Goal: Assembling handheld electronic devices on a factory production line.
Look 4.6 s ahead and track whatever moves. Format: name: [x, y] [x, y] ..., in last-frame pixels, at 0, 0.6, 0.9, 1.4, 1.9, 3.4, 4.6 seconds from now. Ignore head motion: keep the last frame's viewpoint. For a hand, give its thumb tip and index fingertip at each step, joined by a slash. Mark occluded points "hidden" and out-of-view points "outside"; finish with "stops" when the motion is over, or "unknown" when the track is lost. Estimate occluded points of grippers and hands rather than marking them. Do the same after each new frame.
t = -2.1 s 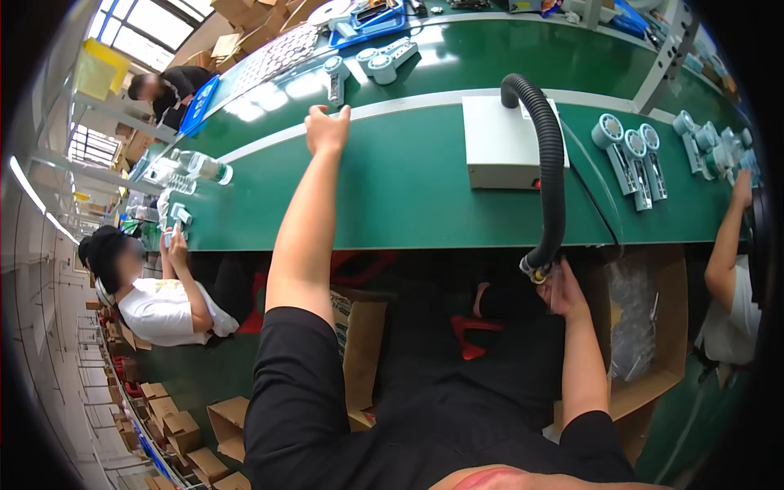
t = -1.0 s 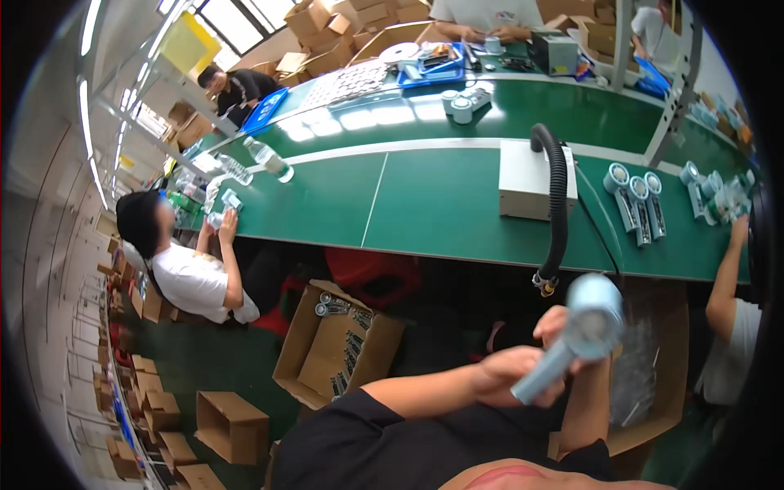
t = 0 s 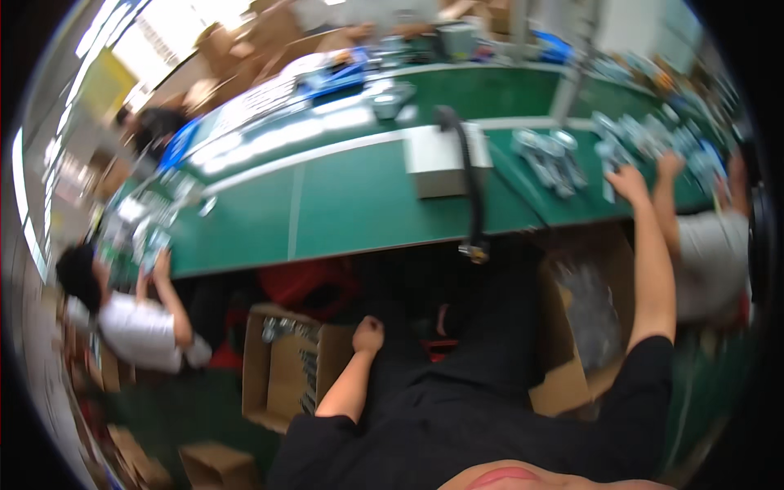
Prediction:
light blue handheld device: [610, 164] [592, 162] [592, 162] [592, 162] hidden hidden hidden
clear plastic cover: hidden hidden [549, 305] [460, 310] [395, 283] [358, 215] [358, 215]
left hand: [381, 322]/[377, 322] [389, 316]/[382, 317] [389, 314]/[384, 313] [455, 335]/[446, 307] [384, 269]/[366, 250] [407, 312]/[393, 296] [414, 319]/[412, 323]
right hand: [608, 174]/[617, 175] [633, 175]/[627, 173] [554, 285]/[553, 260] [463, 294]/[475, 286] [459, 305]/[459, 300] [508, 257]/[512, 261] [484, 287]/[493, 290]

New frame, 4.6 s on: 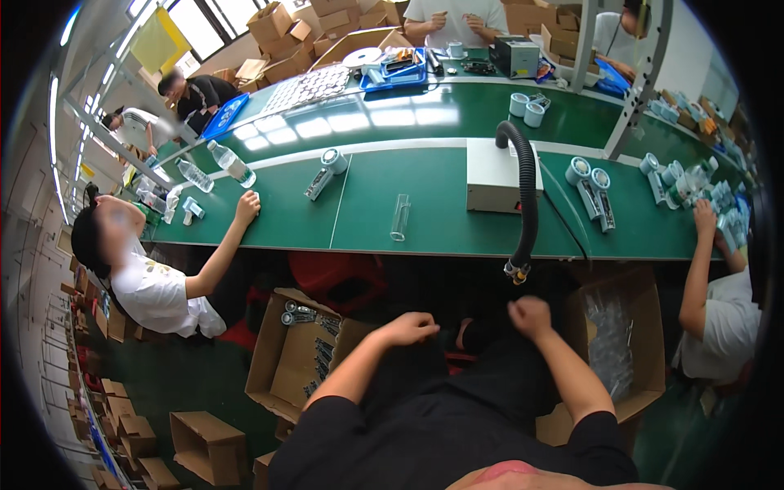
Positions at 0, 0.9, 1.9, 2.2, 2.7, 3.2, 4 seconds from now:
light blue handheld device: [325, 174] [330, 232] [489, 291] [487, 292] [436, 310] [415, 311] [403, 314]
clear plastic cover: [401, 217] [411, 234] [534, 333] [510, 297] [486, 289] [477, 308] [448, 343]
left hand: [436, 330]/[433, 332] [342, 221]/[334, 208] [473, 266]/[494, 271] [492, 282]/[490, 268] [417, 286]/[439, 285] [389, 294]/[396, 285] [377, 306]/[367, 296]
right hand: [510, 307]/[519, 311] [416, 252]/[407, 234] [546, 323]/[537, 315] [520, 287]/[512, 285] [496, 279]/[486, 275] [477, 307]/[482, 291] [439, 347]/[440, 329]

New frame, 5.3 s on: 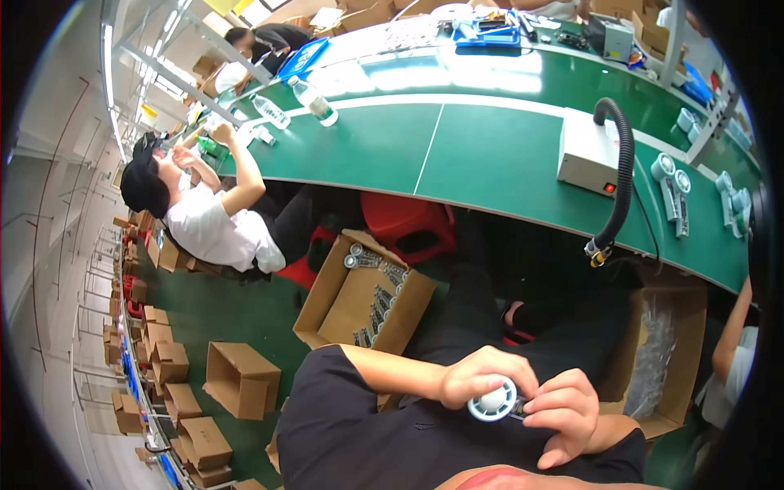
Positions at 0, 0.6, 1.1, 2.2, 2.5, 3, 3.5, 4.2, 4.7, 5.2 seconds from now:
light blue handheld device: [502, 402] [568, 355] [552, 356] [713, 225] [713, 226] [714, 226] [710, 220] [708, 222] stops
clear plastic cover: [524, 408] [582, 357] [564, 361] hidden hidden hidden hidden hidden hidden hidden
left hand: [500, 381]/[527, 395] [536, 295]/[556, 337] [529, 306]/[545, 342] [476, 343]/[477, 333] [482, 330]/[473, 329] [439, 274]/[442, 280] [469, 290]/[461, 266] [477, 285]/[469, 279] [480, 281]/[471, 273] [483, 286]/[456, 263]
right hand: [526, 467]/[530, 419] [645, 315]/[598, 325] [604, 326]/[572, 347] [710, 225]/[718, 228] [709, 226]/[719, 230] [709, 224]/[719, 229] [707, 227]/[718, 231] [705, 235]/[719, 236] [620, 300]/[622, 298] [619, 294]/[622, 293]

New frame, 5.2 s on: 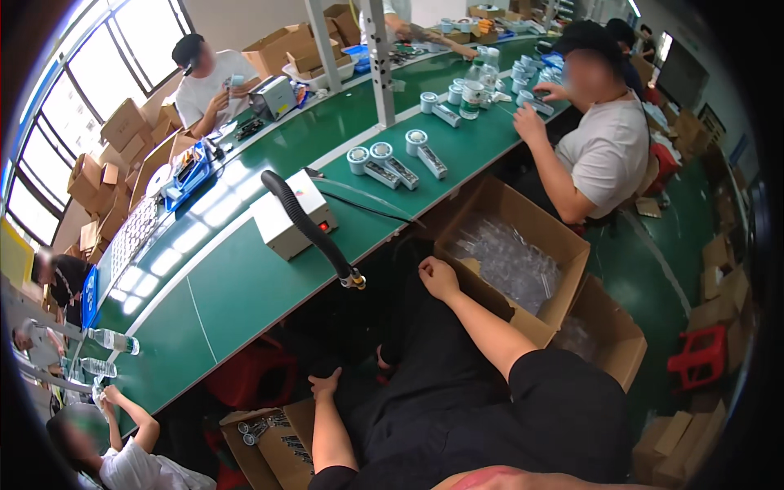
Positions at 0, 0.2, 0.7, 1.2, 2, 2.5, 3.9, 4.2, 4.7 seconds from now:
clear plastic cover: hidden hidden hidden hidden hidden hidden [416, 276] [369, 293] [361, 292]
right hand: [422, 270]/[424, 266] [429, 270]/[431, 267] [432, 261]/[432, 259] [510, 237]/[513, 232] [483, 298]/[487, 299] [480, 301]/[478, 304] [414, 284]/[414, 265] [367, 307]/[360, 290] [357, 299]/[353, 284]

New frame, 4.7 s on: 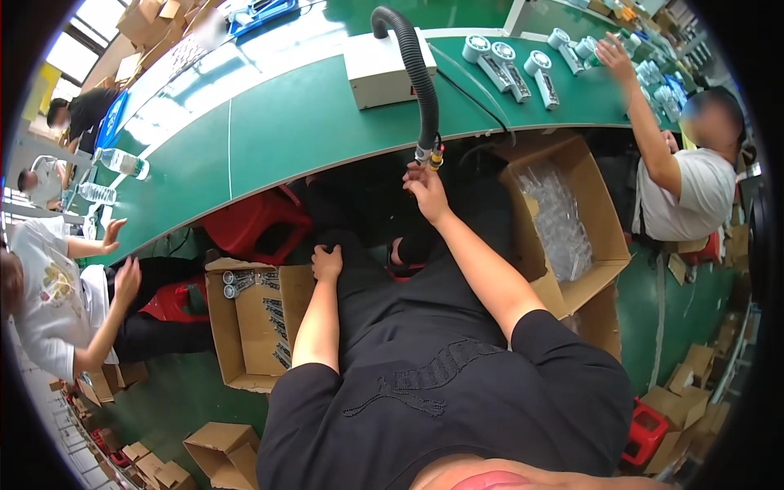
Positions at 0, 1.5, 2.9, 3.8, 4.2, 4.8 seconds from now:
clear plastic cover: [416, 175] [410, 193] [455, 199] [495, 124] [298, 136] [305, 139]
left hand: [338, 246]/[323, 245] [337, 248]/[323, 249] [356, 246]/[344, 242] [357, 245]/[344, 241] [352, 247]/[339, 243] [359, 249]/[329, 238]
right hand: [409, 181]/[410, 163] [402, 180]/[407, 171] [454, 208]/[459, 174] [485, 133]/[507, 109] [299, 151]/[298, 121] [411, 241]/[413, 236]

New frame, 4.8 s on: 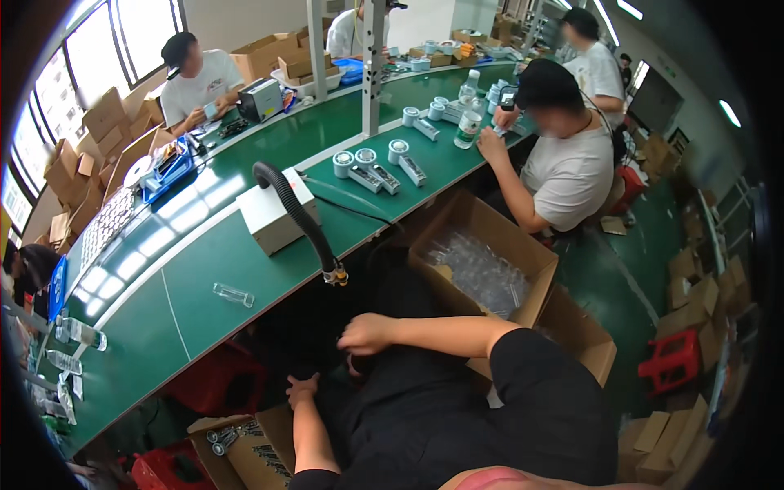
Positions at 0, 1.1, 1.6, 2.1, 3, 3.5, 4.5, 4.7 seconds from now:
left hand: [317, 376]/[287, 376] outside unknown
right hand: [353, 350]/[353, 344] [379, 281]/[383, 264] [373, 273]/[376, 253] [383, 278]/[387, 258] [394, 284]/[398, 265] [405, 276]/[407, 262] [391, 283]/[390, 277] [389, 277]/[390, 274]

